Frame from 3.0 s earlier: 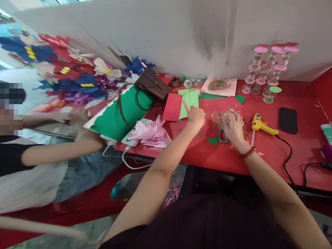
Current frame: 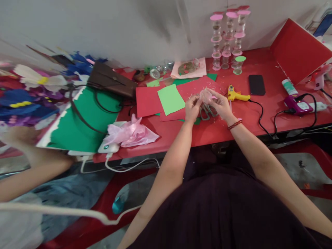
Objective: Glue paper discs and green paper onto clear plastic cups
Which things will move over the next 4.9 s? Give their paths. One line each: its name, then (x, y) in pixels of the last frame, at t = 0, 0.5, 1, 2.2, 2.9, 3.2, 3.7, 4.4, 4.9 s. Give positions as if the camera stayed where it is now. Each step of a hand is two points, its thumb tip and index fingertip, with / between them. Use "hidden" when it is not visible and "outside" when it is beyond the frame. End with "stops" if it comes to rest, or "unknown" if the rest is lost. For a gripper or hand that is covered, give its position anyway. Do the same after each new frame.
clear plastic cup: (206, 97) (206, 96) (208, 96) (194, 93) (193, 92) (195, 94) (198, 96) stops
yellow hot glue gun: (236, 95) (236, 95) (236, 95) (233, 94) (231, 74) (217, 87) (221, 89) (218, 93) (216, 95)
left hand: (204, 96)/(202, 103) (202, 97)/(201, 102) (201, 97)/(200, 100) (196, 93)/(192, 90) (190, 91)/(190, 90) (192, 91)/(191, 91) (192, 93)/(195, 93) (193, 95)/(194, 91) (194, 96)/(195, 93)
right hand: (204, 100)/(204, 89) (207, 96)/(206, 89) (209, 94)/(208, 89) (238, 99)/(236, 93) (219, 84)/(223, 88) (210, 94)/(213, 98) (221, 89)/(213, 97) (216, 97)/(214, 102) (213, 99)/(214, 105)

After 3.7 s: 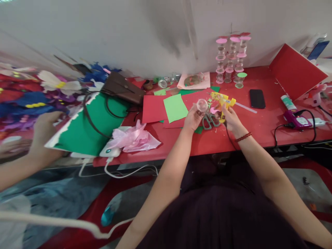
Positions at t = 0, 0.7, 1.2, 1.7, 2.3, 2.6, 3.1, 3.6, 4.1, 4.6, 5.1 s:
yellow hot glue gun: (224, 101) (220, 105) (219, 106) stops
left hand: (196, 103)/(198, 104) (197, 105)/(198, 102) (198, 106)/(198, 103) (198, 107)/(198, 101) (198, 106)/(198, 102) (197, 106)/(196, 101) (195, 106)/(197, 103) (193, 105)/(196, 103) (191, 105)/(195, 103) stops
right hand: (223, 101)/(216, 108) (219, 108)/(216, 113) (216, 110)/(216, 115) (213, 109)/(216, 116) (212, 109)/(217, 116) (213, 109)/(217, 116) (213, 109)/(217, 116) (215, 110)/(218, 117) (213, 109)/(218, 117) stops

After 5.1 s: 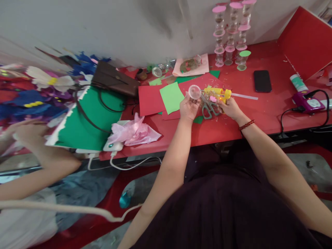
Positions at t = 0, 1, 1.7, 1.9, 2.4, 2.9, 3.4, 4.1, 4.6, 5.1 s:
right hand: (212, 98)/(219, 106) (210, 102)/(217, 107) (210, 104)/(215, 106) (210, 103)/(216, 107) (209, 105)/(213, 105) (208, 106)/(212, 105) (208, 106)/(210, 105) (208, 105)/(210, 103) (208, 104)/(210, 103) (209, 102)/(212, 101)

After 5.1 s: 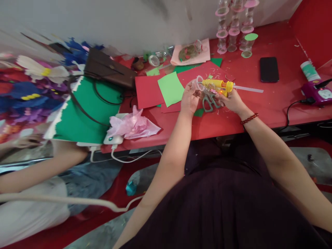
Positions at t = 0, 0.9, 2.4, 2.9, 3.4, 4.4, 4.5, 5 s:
clear plastic cup: (198, 84) (200, 86) (155, 81) (161, 88) (161, 84) (187, 89) (187, 90) (190, 92)
yellow hot glue gun: (219, 86) (221, 84) hidden (242, 86) stops
light green paper sheet: (171, 89) (171, 89) (171, 89) (169, 87) (166, 63) (189, 76) stops
left hand: (192, 82)/(192, 81) (191, 82)/(193, 80) (148, 84)/(154, 79) (155, 89)/(156, 84) (157, 82)/(153, 79) (192, 90)/(187, 87) (192, 91)/(188, 86) (194, 90)/(191, 88)
right hand: (210, 93)/(213, 93) (211, 91)/(214, 92) (213, 86)/(208, 80) (176, 88)/(176, 84) (185, 81)/(183, 82) (194, 83)/(191, 82) (195, 83)/(192, 82) (193, 84)/(195, 87)

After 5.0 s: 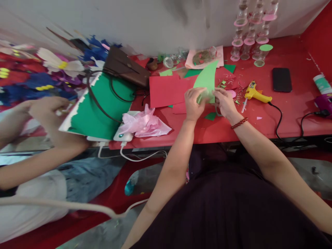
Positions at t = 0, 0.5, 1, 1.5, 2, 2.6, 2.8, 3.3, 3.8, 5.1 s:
clear plastic cup: (205, 95) (212, 87) (205, 91) (196, 91) (191, 90) (198, 88) (200, 88) (203, 91) (204, 92) (199, 88)
light green paper sheet: (206, 81) (210, 68) (210, 59) (196, 64) (187, 66) (198, 63) (199, 63) (206, 65) (208, 67) (211, 65)
grey-handled scissors: (218, 109) (218, 109) (218, 109) (221, 101) (219, 97) (216, 96) (218, 96) (224, 99) (229, 100) (219, 100)
left hand: (209, 94)/(206, 92) (185, 85)/(190, 94) (208, 88)/(203, 87) (197, 84)/(191, 86) (189, 83)/(187, 83) (195, 84)/(194, 85) (196, 84)/(194, 85) (199, 86)/(197, 86) (200, 87)/(196, 85) (198, 86)/(194, 82)
right hand: (209, 88)/(209, 91) (217, 83)/(220, 83) (209, 95)/(214, 91) (222, 108)/(223, 104) (213, 102)/(215, 96) (210, 101)/(215, 97) (211, 101)/(215, 97) (220, 105)/(222, 99) (224, 104)/(227, 98) (214, 105)/(219, 99)

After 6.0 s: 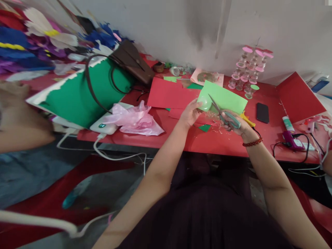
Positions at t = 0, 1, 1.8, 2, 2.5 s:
clear plastic cup: (204, 103) (205, 105) (206, 107) (203, 105) (192, 103)
light green paper sheet: (222, 99) (221, 100) (222, 103) (218, 101) (206, 107)
grey-handled scissors: (223, 114) (224, 116) (227, 113) (225, 110) (216, 106)
left hand: (201, 102)/(201, 99) (203, 104)/(203, 101) (205, 107)/(204, 103) (202, 106)/(201, 101) (193, 105)/(193, 99)
right hand: (220, 114)/(222, 118) (218, 117)/(222, 115) (219, 114)/(223, 113) (217, 112)/(220, 110) (209, 111)/(212, 108)

